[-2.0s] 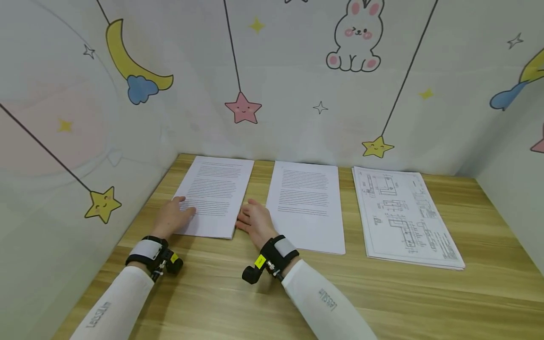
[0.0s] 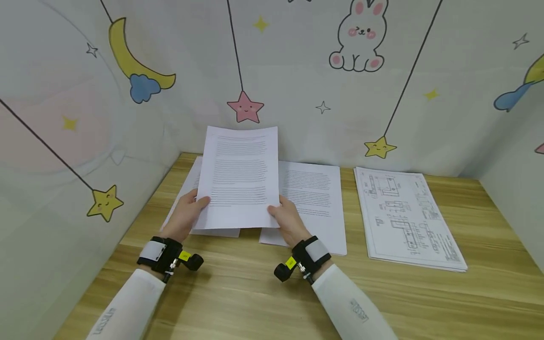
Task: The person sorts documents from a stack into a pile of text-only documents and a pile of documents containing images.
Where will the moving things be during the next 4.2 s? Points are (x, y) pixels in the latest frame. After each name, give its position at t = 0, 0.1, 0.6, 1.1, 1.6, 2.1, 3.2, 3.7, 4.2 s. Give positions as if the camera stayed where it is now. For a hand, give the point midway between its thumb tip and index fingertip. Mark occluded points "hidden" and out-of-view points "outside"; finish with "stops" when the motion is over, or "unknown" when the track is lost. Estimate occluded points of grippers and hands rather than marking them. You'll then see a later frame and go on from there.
printed text sheet: (241, 178) (246, 176) (279, 177) (299, 185) (306, 198) (306, 203) stops
left hand: (205, 192) (212, 192) (246, 193) (265, 198) (273, 209) (272, 212) (255, 208) (236, 196) (202, 192)
right hand: (264, 200) (271, 199) (305, 198) (325, 206) (329, 218) (329, 220) (329, 216) (298, 204) (257, 197)

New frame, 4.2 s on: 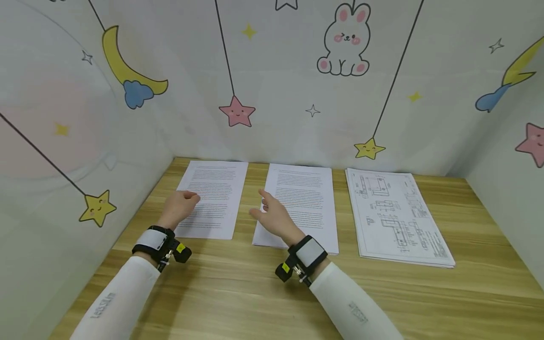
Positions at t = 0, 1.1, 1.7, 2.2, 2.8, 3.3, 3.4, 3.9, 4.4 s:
printed text sheet: (207, 197) (207, 197) (210, 197) (211, 199) (217, 198) (220, 196) (220, 194) (225, 186) (252, 181)
left hand: (195, 196) (177, 207) (178, 206) (178, 206) (187, 208) (186, 207) (185, 205) (192, 198) (221, 194)
right hand: (250, 199) (232, 205) (238, 205) (235, 208) (233, 209) (236, 215) (237, 214) (246, 208) (273, 202)

